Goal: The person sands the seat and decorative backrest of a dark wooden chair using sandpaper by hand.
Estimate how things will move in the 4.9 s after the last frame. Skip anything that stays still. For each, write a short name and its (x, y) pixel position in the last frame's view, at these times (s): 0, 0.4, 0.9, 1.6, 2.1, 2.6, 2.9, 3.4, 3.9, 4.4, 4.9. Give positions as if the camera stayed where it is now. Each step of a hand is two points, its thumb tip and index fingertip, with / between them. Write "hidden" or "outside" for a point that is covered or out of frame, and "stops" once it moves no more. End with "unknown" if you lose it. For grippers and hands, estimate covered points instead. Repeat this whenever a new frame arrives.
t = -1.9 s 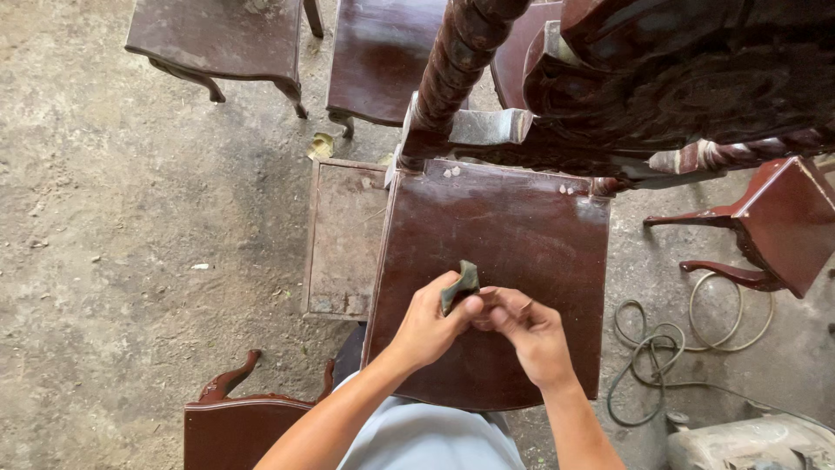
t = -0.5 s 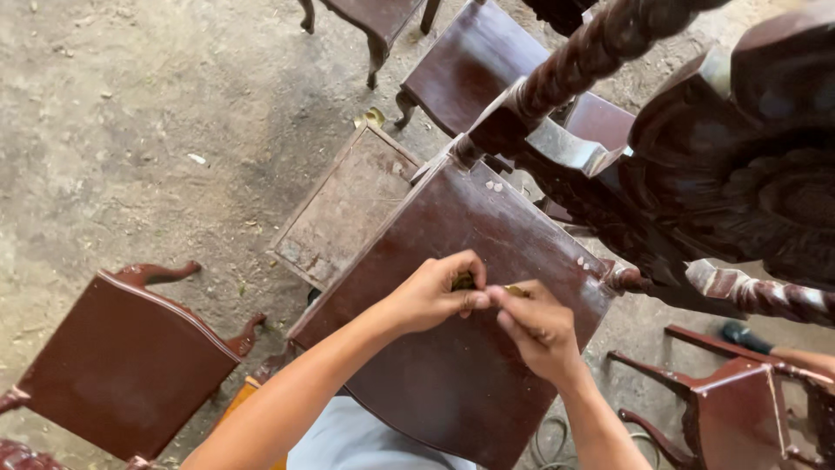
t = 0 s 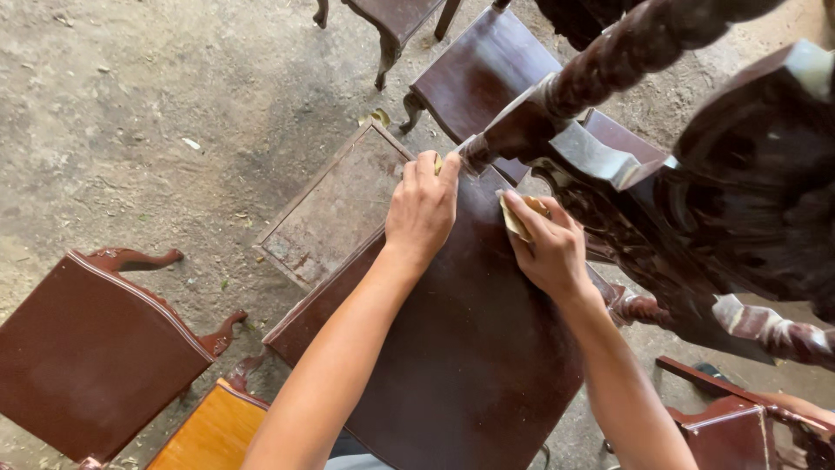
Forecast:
folded yellow-backed sandpaper: (518, 219) (521, 221) (521, 216) (511, 196) (513, 199) (519, 202) (506, 192) (519, 208) (505, 202) (499, 202) (489, 186)
right hand: (514, 224)/(509, 194) (518, 226)/(511, 197) (517, 222)/(508, 191) (506, 209)/(501, 180) (502, 207)/(504, 177) (511, 208)/(510, 181) (503, 198)/(502, 176) (520, 213)/(507, 189) (519, 211)/(495, 185) (518, 213)/(491, 186) (505, 199)/(483, 176)

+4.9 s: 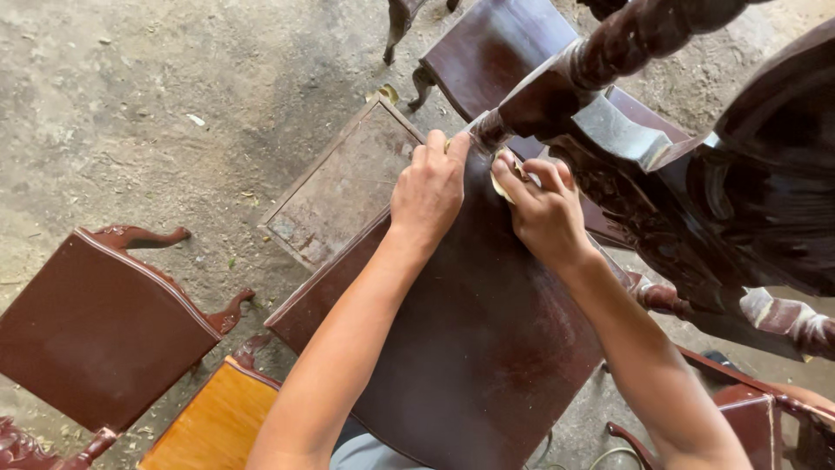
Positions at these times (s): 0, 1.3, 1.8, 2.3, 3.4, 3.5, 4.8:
folded yellow-backed sandpaper: (504, 179) (523, 194) (515, 186) (512, 185) (522, 166) (530, 181) (515, 179)
left hand: (455, 157)/(460, 144) (450, 149)/(452, 135) (449, 151)/(450, 132) (447, 154)/(451, 132) (448, 156)/(452, 134) (447, 154)/(450, 132) (441, 154)/(445, 130)
right hand: (520, 193)/(498, 168) (516, 205)/(513, 175) (515, 206)/(506, 174) (514, 206)/(507, 176) (523, 190)/(512, 165) (532, 197)/(518, 172) (523, 197)/(510, 174)

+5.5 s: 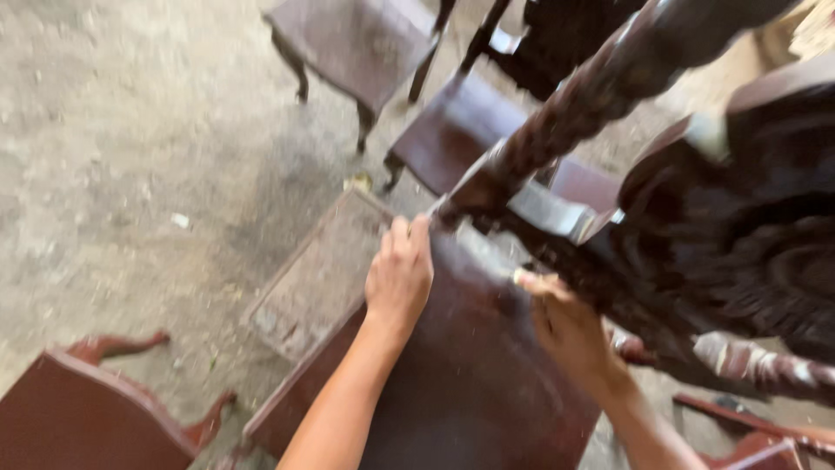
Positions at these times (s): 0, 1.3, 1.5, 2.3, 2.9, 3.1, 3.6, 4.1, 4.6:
folded yellow-backed sandpaper: (522, 278) (497, 275) (482, 262) (486, 262) (486, 259) (492, 271) (493, 265) (490, 268) (478, 253)
right hand: (533, 292)/(524, 276) (499, 281)/(487, 253) (498, 279)/(478, 249) (502, 279)/(482, 247) (499, 275)/(481, 247) (498, 281)/(479, 256) (493, 272)/(474, 247) (495, 272)/(477, 250) (482, 265)/(468, 246)

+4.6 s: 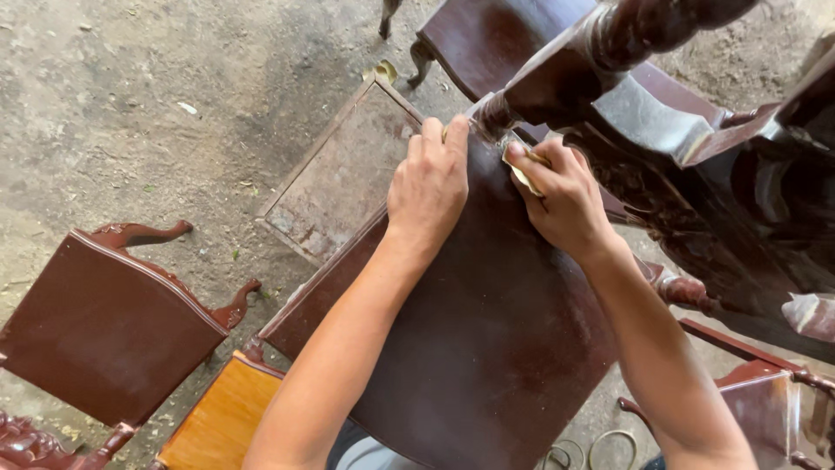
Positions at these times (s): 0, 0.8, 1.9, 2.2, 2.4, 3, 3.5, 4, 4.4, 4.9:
folded yellow-backed sandpaper: (522, 170) (518, 167) (531, 184) (527, 183) (533, 183) (535, 184) (530, 185) (525, 180) (541, 193) (525, 191)
right hand: (524, 187)/(512, 159) (529, 182)/(509, 153) (524, 187)/(512, 163) (521, 181)/(507, 159) (524, 191)/(513, 168) (536, 195)/(514, 159) (531, 194)/(513, 159) (532, 193)/(514, 161) (540, 200)/(518, 170) (537, 200)/(514, 168)

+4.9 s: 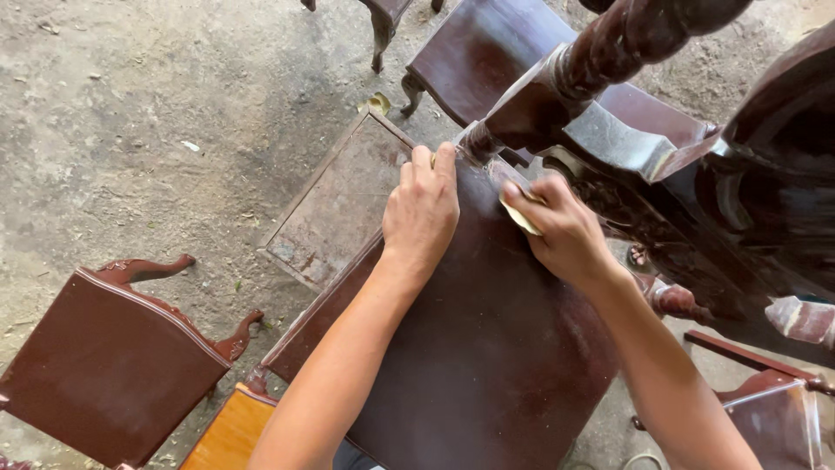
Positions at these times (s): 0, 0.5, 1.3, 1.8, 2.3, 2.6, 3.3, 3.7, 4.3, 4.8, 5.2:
folded yellow-backed sandpaper: (521, 211) (514, 197) (563, 390) (521, 415) (530, 409) (529, 434) (448, 347) (576, 311) (593, 307) (596, 305) (581, 289)
dark olive folded sandpaper: (433, 159) (433, 157) hidden hidden (525, 417) (486, 393) (442, 279) hidden hidden hidden hidden
left hand: (445, 168)/(444, 148) (444, 175)/(444, 152) (450, 181)/(453, 145) (500, 228)/(542, 200) (535, 453)/(566, 408) (509, 424)/(504, 411) (447, 310)/(453, 302) (533, 255)/(559, 261) (540, 251)/(573, 247) (550, 247)/(579, 246) (551, 248)/(581, 245)
right hand: (533, 219)/(509, 190) (520, 209)/(502, 178) (569, 388)/(580, 379) (520, 424)/(525, 419) (536, 432)/(537, 410) (516, 440)/(520, 410) (436, 338)/(443, 322) (568, 303)/(584, 302) (588, 296)/(598, 308) (588, 293)/(595, 302) (584, 297)/(599, 296)

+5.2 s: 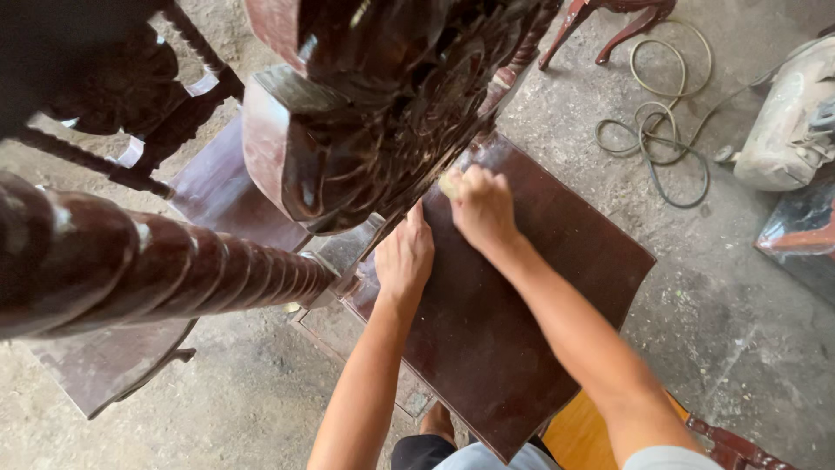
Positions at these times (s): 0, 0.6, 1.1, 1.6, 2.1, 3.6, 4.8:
folded yellow-backed sandpaper: (450, 184) (462, 164) (462, 160) (464, 159) (462, 159) (458, 166) (467, 154)
right hand: (456, 182)/(455, 169) (461, 170)/(463, 166) (461, 161)/(463, 166) (460, 162)/(462, 159) (456, 182)/(462, 159) (449, 182)/(451, 184) (455, 180)/(455, 173)

